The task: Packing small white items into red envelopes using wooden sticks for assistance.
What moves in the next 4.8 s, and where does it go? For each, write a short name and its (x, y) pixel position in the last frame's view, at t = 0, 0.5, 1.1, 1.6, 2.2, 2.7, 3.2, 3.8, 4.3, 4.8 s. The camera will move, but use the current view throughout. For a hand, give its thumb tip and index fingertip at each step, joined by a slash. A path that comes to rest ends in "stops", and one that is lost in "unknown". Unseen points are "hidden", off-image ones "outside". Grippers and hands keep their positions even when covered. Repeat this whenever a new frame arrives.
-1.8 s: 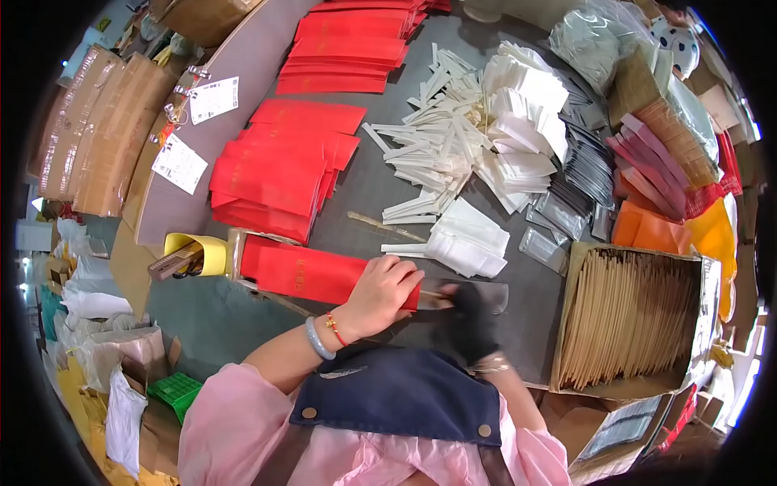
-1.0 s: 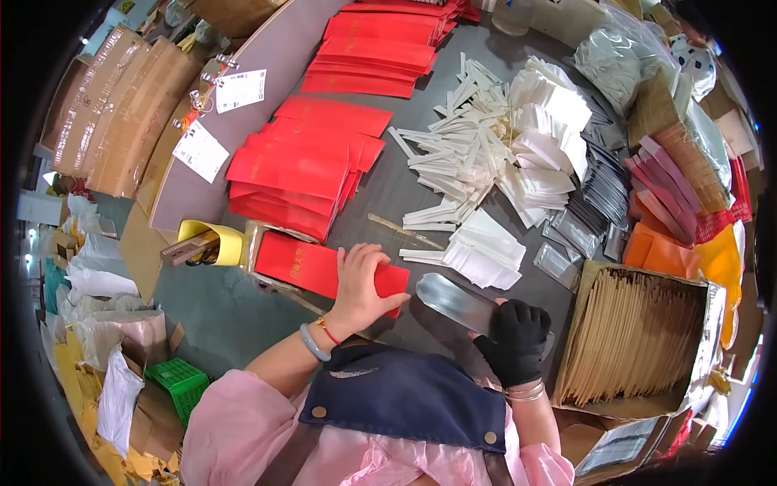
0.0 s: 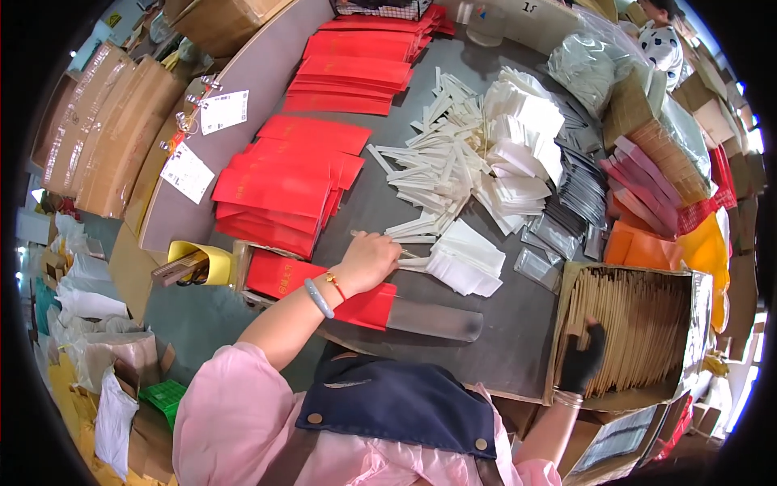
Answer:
flat metal guide blade: (431, 321) (431, 321) (431, 321) (431, 321) (431, 321) (431, 321) (463, 301) (438, 323) (448, 323) (448, 323)
red envelope: (321, 289) (321, 289) (321, 289) (321, 289) (321, 285) (343, 293) (312, 238) (269, 211) stops
pair of wooden chopsticks: hidden hidden (534, 310) (549, 300) (462, 314) (449, 309) hidden hidden hidden hidden
white napkin and wrapped toothpick: hidden (451, 255) (441, 303) (442, 306) (441, 307) (433, 307) hidden hidden hidden hidden
left hand: (395, 265)/(391, 261) (432, 268)/(436, 261) (426, 315)/(429, 301) (421, 317)/(435, 305) (397, 315)/(406, 286) (407, 326)/(418, 289) (374, 278)/(381, 273) (390, 307)/(371, 261) (393, 262)/(389, 258) (450, 273)/(456, 261)
right hand: (571, 332)/(585, 322) (610, 353)/(614, 352) (563, 340)/(562, 336) (518, 325)/(518, 315) (498, 330)/(494, 316) (471, 315)/(473, 308) (468, 338)/(487, 308) (440, 347)/(458, 315) (579, 333)/(591, 326) (609, 356)/(616, 356)

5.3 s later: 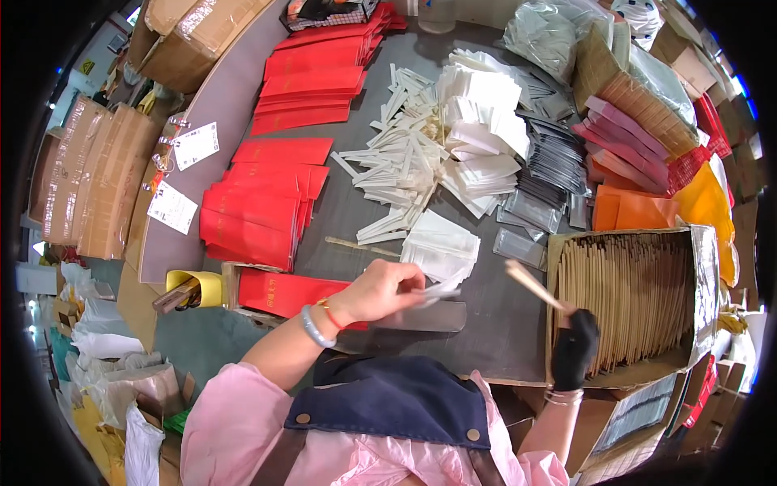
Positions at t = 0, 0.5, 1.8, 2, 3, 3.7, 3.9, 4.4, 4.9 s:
flat metal guide blade: (425, 317) (425, 317) (427, 298) (422, 308) (418, 315) stops
red envelope: hidden hidden (301, 298) (302, 295) (302, 298) (302, 298) (302, 298) (302, 298) (320, 303)
pair of wooden chopsticks: (539, 289) (451, 299) hidden hidden hidden hidden hidden hidden hidden
pair of wooden chopsticks: hidden hidden hidden hidden hidden hidden hidden (468, 292) (429, 311)
white napkin and wrapped toothpick: (436, 292) (423, 315) hidden hidden hidden hidden hidden hidden hidden
white napkin and wrapped toothpick: hidden hidden hidden hidden hidden (433, 255) (433, 265) (427, 316) (415, 315)
left hand: (417, 300)/(418, 290) (397, 318)/(413, 298) (346, 283)/(333, 251) (376, 311)/(346, 266) (380, 268)/(377, 267) (417, 268)/(416, 259) (418, 272)/(414, 266) (403, 319)/(407, 310) (395, 335)/(402, 293)
right hand: (566, 317)/(566, 308) (487, 317)/(481, 302) (452, 326)/(469, 291) (448, 333)/(465, 297) (582, 311)/(594, 304) (614, 327)/(622, 325) (628, 331)/(634, 330) (509, 315)/(507, 302) (460, 318)/(460, 307)

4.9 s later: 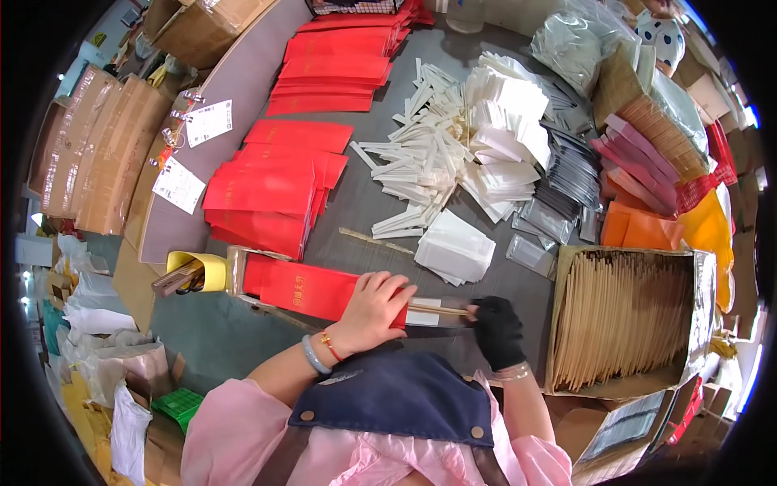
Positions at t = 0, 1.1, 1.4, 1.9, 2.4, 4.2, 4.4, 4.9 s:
flat metal guide blade: (449, 315) (435, 311) (410, 315) (422, 319) (447, 320) (435, 318) stops
red envelope: (330, 295) (266, 153) stops
left hand: (403, 332)/(415, 291) (386, 304)/(363, 258) (388, 301)/(370, 255) (389, 309)/(382, 272) (394, 312)/(370, 262) (420, 255)/(419, 247) (425, 264)/(432, 245) (428, 268)/(427, 261)
right hand: (467, 319)/(468, 309) (450, 335)/(471, 303) (393, 332)/(407, 295) (453, 346)/(461, 314) (479, 350)/(490, 319) (609, 339)/(618, 337) (616, 339)/(624, 338) (559, 321)/(558, 317)

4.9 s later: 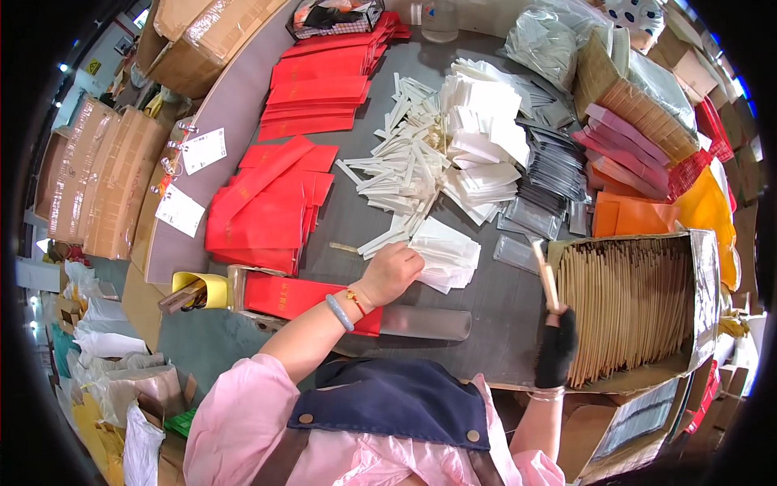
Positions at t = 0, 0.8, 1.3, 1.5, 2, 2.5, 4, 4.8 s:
flat metal guide blade: (425, 323) (425, 323) (432, 312) (424, 311) (431, 315) (391, 324) (416, 322) (416, 322)
red envelope: (310, 301) (315, 304) (331, 304) (310, 288) (252, 214) stops
pair of wooden chopsticks: (548, 281) (424, 323) hidden hidden hidden hidden hidden hidden
white napkin and wrapped toothpick: (436, 270) (414, 322) hidden hidden hidden hidden hidden hidden
left hand: (418, 275)/(416, 269) (390, 340)/(394, 303) (406, 321)/(415, 304) (373, 308)/(385, 302) (384, 316)/(362, 287) (385, 325)/(366, 291) (389, 261)/(384, 257) (415, 274)/(413, 265)
right hand: (553, 317)/(552, 313) (458, 332)/(453, 319) (421, 329)/(433, 298) (443, 335)/(455, 300) (452, 339)/(468, 307) (393, 343)/(402, 308) (611, 335)/(619, 333) (614, 335)/(616, 327)

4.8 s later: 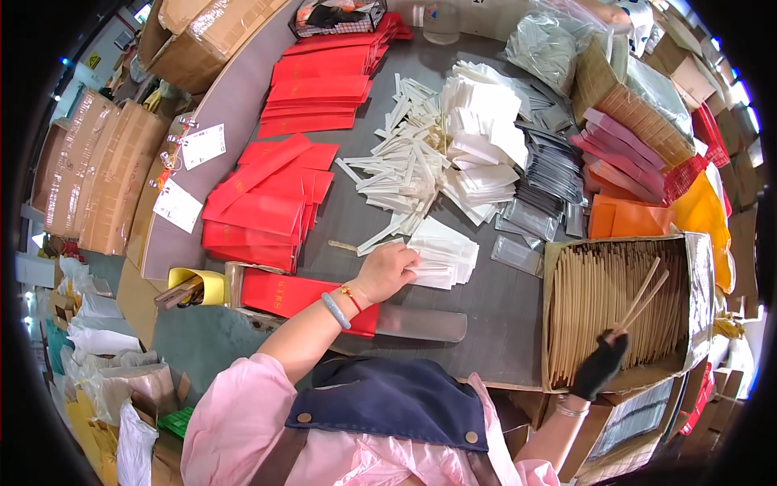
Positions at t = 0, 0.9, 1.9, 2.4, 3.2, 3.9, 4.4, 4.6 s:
flat metal guide blade: (421, 323) (421, 323) (421, 323) (421, 323) (429, 310) (401, 319) (430, 322) (430, 322)
red envelope: (306, 300) (306, 300) (314, 303) (327, 303) (253, 220) stops
pair of wooden chopsticks: (639, 300) (532, 277) (424, 326) hidden hidden hidden hidden hidden
white napkin and wrapped toothpick: (430, 273) (431, 260) (406, 324) hidden hidden hidden hidden hidden
left hand: (414, 274)/(411, 265) (413, 259)/(414, 252) (387, 342)/(392, 303) (395, 332)/(410, 294) (340, 273)/(331, 260) (381, 310)/(371, 283) (421, 272)/(426, 256) (415, 272)/(420, 259)
right hand: (609, 335)/(611, 329) (516, 309)/(516, 304) (461, 336)/(456, 325) (423, 322)/(431, 310) (446, 338)/(465, 307) (394, 336)/(402, 301) (600, 338)/(611, 336) (595, 341)/(604, 336)

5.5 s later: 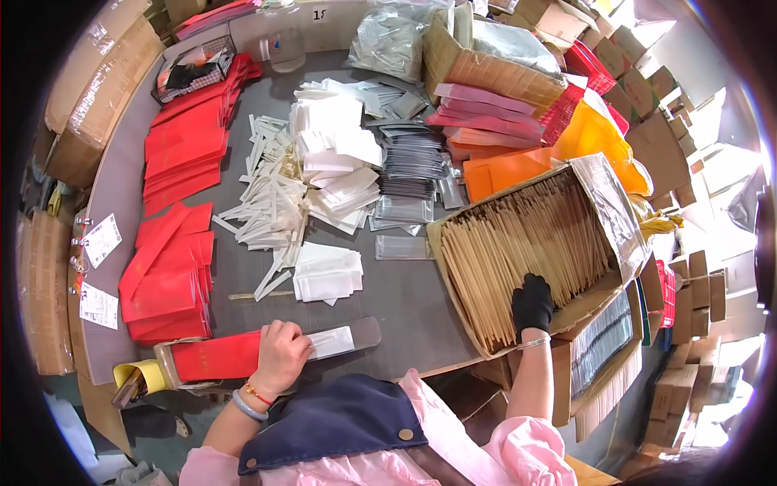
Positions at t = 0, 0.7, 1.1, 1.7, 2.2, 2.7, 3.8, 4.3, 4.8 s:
flat metal guide blade: (352, 337) (352, 337) (352, 337) (324, 330) (335, 331) (310, 348) (323, 338) stops
red envelope: (231, 357) (233, 355) (246, 355) (228, 344) (162, 319) stops
pair of wooden chopsticks: hidden hidden hidden hidden hidden hidden hidden (456, 269) (338, 339)
white napkin and wrapped toothpick: hidden hidden hidden hidden hidden hidden (327, 285) (335, 337) (329, 342)
left hand: (309, 351)/(309, 344) (302, 368)/(291, 332) (316, 367)/(304, 329) (282, 349)/(288, 337) (301, 351)/(264, 319) (304, 351)/(266, 315) (314, 298)/(308, 286) (319, 351)/(314, 336) (309, 369)/(298, 332)
right hand: (518, 288)/(525, 281) (387, 336)/(376, 328) (364, 336)/(362, 331) (359, 345)/(352, 313) (366, 349)/(365, 313) (327, 367)/(321, 329) (538, 283)/(547, 279) (498, 295)/(497, 286) (380, 336)/(368, 325)

